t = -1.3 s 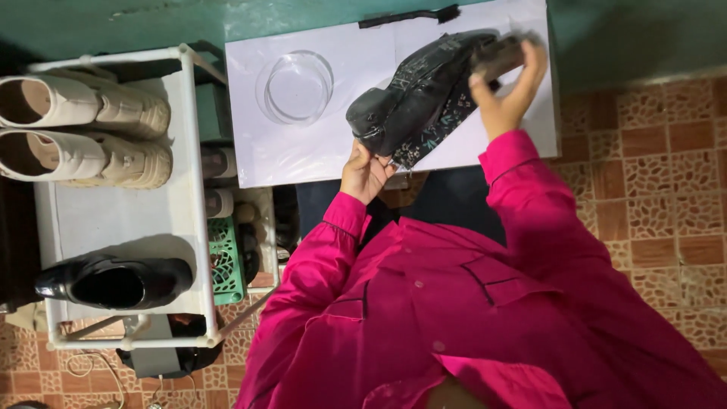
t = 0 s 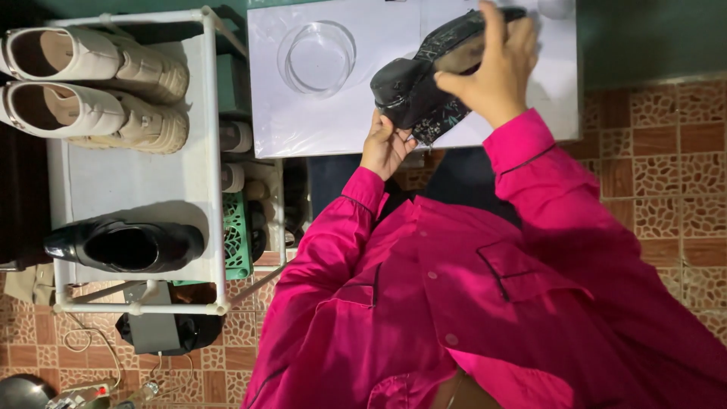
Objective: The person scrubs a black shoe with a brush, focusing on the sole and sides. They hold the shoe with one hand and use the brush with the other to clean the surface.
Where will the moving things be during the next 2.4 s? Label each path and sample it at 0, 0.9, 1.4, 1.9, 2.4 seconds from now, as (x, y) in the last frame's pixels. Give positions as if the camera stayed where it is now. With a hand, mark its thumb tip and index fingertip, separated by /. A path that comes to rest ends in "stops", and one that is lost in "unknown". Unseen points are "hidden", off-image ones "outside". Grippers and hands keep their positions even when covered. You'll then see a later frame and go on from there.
wooden shoe brush: (470, 52) (477, 68) (455, 98) (446, 83) (437, 82)
right hand: (440, 80)/(480, 6) (451, 97)/(483, 32) (432, 125)/(463, 63) (421, 114)/(472, 52) (410, 110)/(431, 67)

